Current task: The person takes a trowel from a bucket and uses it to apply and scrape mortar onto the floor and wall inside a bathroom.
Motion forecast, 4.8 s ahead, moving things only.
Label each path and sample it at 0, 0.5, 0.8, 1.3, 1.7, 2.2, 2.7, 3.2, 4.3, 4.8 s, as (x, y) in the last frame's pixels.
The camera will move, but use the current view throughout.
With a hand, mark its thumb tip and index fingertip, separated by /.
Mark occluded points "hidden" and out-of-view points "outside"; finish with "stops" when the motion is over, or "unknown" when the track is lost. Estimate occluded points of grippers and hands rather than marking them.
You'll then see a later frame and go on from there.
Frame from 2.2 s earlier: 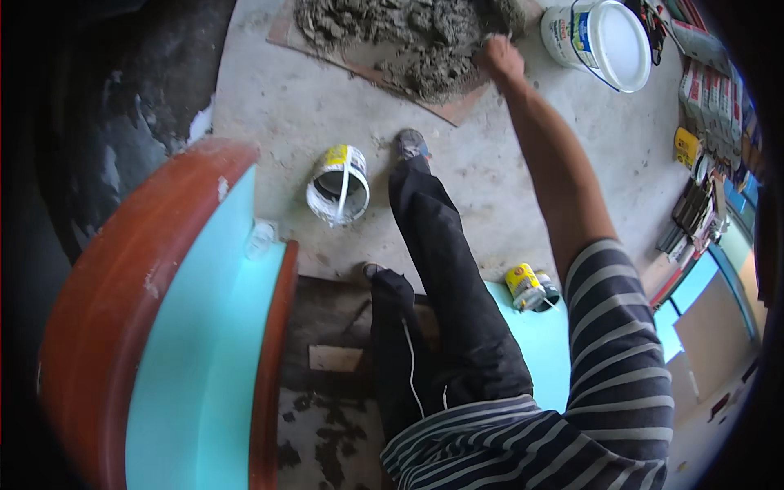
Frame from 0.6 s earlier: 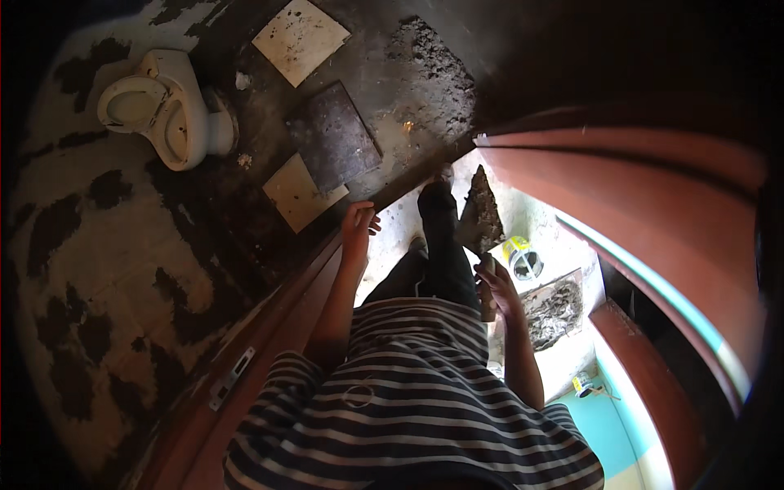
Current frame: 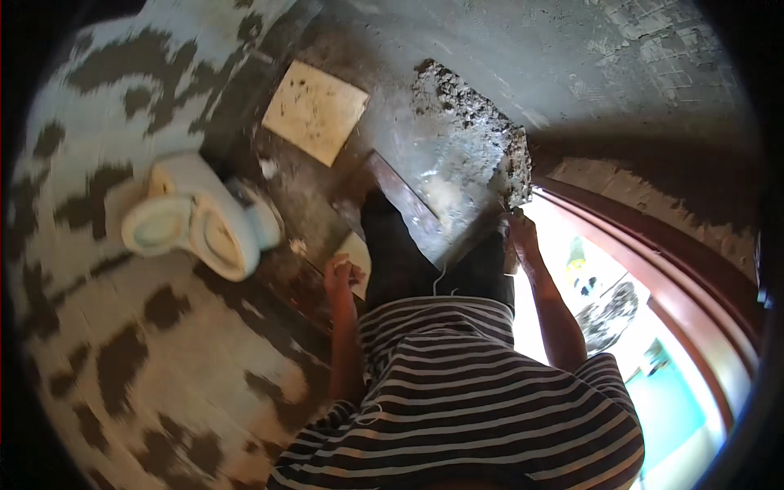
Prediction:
pointed trowel with wooden handle: (514, 186) (404, 153) (390, 96) (435, 106) (446, 130) (460, 142) (453, 130) (448, 131) (450, 97) (451, 125)
left hand: (346, 257)/(347, 252) (334, 170)/(326, 158) (381, 160)/(369, 149) (383, 157)/(378, 145) (387, 163)/(385, 151) (388, 161)/(389, 152) (387, 158)/(388, 150) (381, 159)/(381, 151) (373, 162)/(372, 154) (369, 165)/(369, 156)
right hand: (506, 217)/(507, 223) (399, 177)/(402, 182) (386, 108)/(387, 110) (432, 117)/(431, 120) (444, 148)/(442, 150) (444, 148)/(444, 151) (437, 129)/(435, 132) (435, 136)/(433, 139) (449, 91)/(449, 92) (438, 121)/(438, 123)

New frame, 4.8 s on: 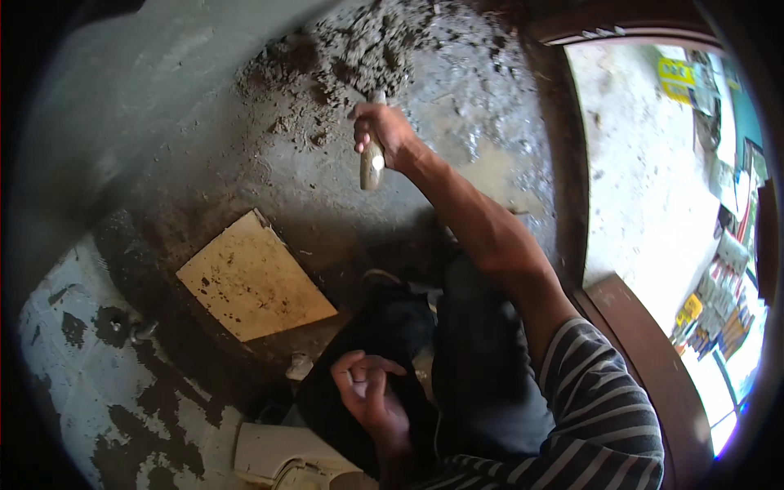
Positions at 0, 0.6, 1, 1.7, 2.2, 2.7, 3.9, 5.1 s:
pointed trowel with wooden handle: (377, 88) (725, 347) hidden hidden (748, 145) hidden hidden (355, 114)
right hand: (353, 112)/(359, 116) (673, 427)/(668, 432) unknown

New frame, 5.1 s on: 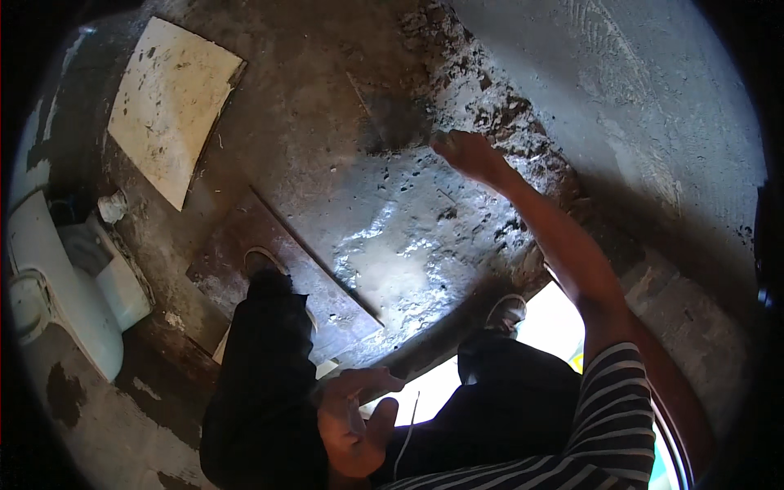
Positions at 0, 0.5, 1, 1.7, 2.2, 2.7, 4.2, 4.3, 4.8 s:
pointed trowel with wooden handle: (407, 120) (437, 79) (438, 75) (443, 63) (497, 109) (560, 463) (607, 448) (605, 448) (559, 488)
left hand: (390, 400)/(373, 377) (451, 397)/(443, 380) (449, 414)/(437, 400) (441, 417)/(433, 403) outside unknown
right hand: (431, 144)/(449, 147) (455, 101)/(470, 116) (456, 94)/(475, 104) (460, 81)/(479, 86) (510, 169)/(527, 157) outside/(532, 484) (597, 455)/(593, 455) (595, 454)/(591, 455) outside

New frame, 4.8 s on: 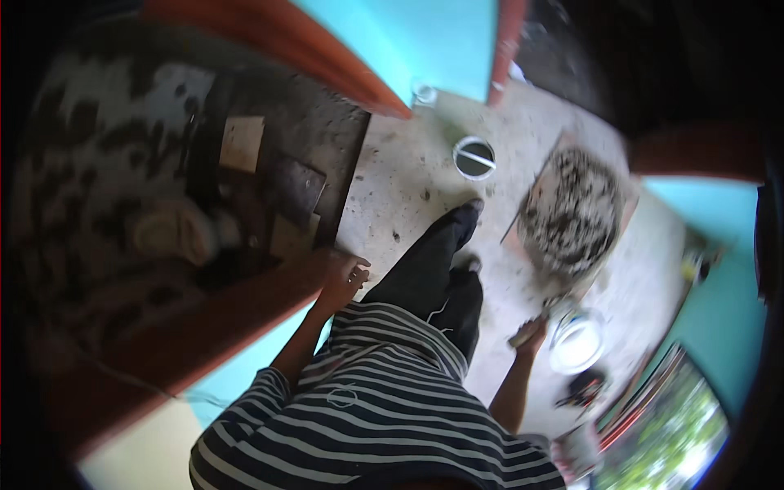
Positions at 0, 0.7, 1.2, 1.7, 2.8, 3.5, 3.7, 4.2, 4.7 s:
pointed trowel with wooden handle: (554, 306) (400, 197) (275, 127) (255, 109) (291, 96) (280, 97) (294, 92) (306, 105) (302, 95)
left hand: (364, 272)/(366, 265) (269, 216)/(274, 215) (227, 177)/(229, 176) (215, 146)/(220, 147) (265, 154)/(269, 153) stops
right hand: (545, 317)/(539, 320) (406, 226)/(414, 231) (277, 149)/(285, 148) (252, 125)/(258, 128) (295, 101)/(298, 106) (284, 102)/(284, 104) (298, 101)/(299, 100) (305, 113)/(306, 117) (306, 100)/(308, 103)

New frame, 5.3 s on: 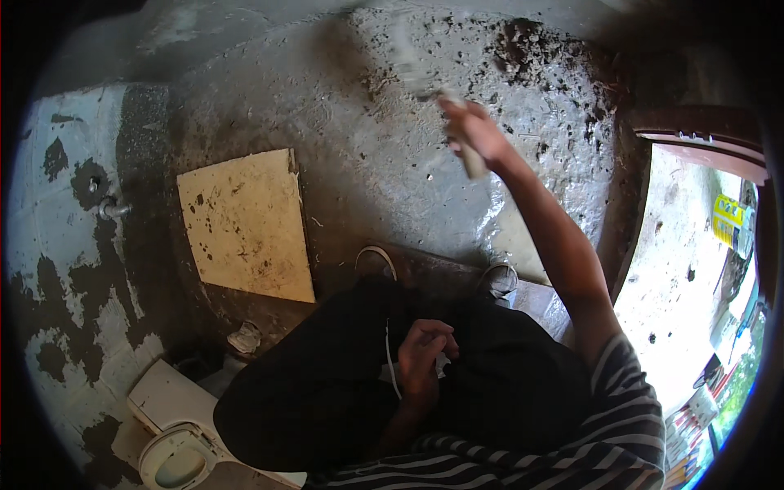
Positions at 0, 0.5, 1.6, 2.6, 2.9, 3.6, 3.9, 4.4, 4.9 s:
pointed trowel with wooden handle: (419, 76) (504, 72) (464, 60) (462, 78) (408, 104) (594, 219) (592, 199) (592, 167) (602, 174)
left hand: (440, 341)/(450, 330) (440, 339)/(447, 329) (432, 341)/(438, 332) (436, 338)/(442, 330) (437, 342)/(443, 332) (447, 327)/(454, 319) (442, 327)/(447, 319) (431, 328)/(436, 320) (436, 330)/(443, 321)
right hand: (447, 104)/(444, 115) (518, 95)/(510, 107) (488, 99)/(486, 84) (487, 114)/(486, 103) (444, 128)/(440, 121) (573, 254)/(572, 252) (563, 211)/(562, 215) (556, 181)/(557, 184) (571, 190)/(570, 192)

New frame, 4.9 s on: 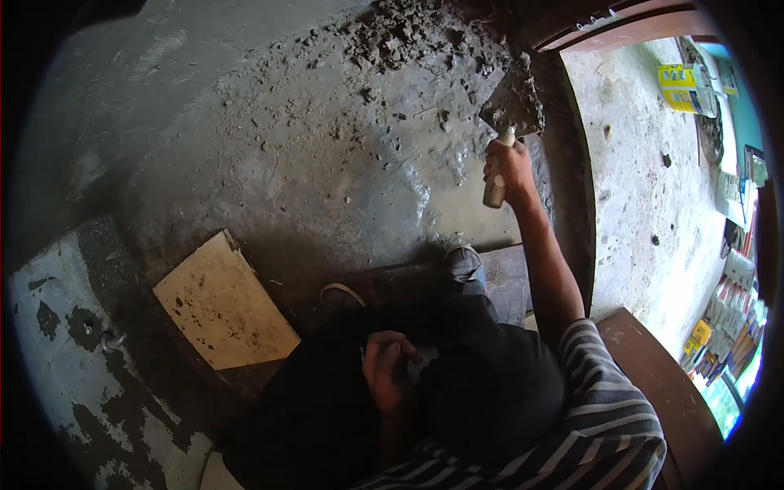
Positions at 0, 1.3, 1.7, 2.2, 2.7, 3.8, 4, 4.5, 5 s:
pointed trowel with wooden handle: (512, 113) (468, 101) (414, 53) (390, 37) (404, 33) hidden hidden hidden hidden
left hand: (393, 349)/(398, 338) (406, 338)/(413, 329) (404, 330)/(413, 323) (393, 328)/(400, 322) (396, 326)/(401, 320) unknown
right hand: (486, 145)/(487, 148) (460, 142)/(463, 148) (386, 77)/(387, 85) (353, 49)/(357, 52) (378, 53)/(378, 58) unknown

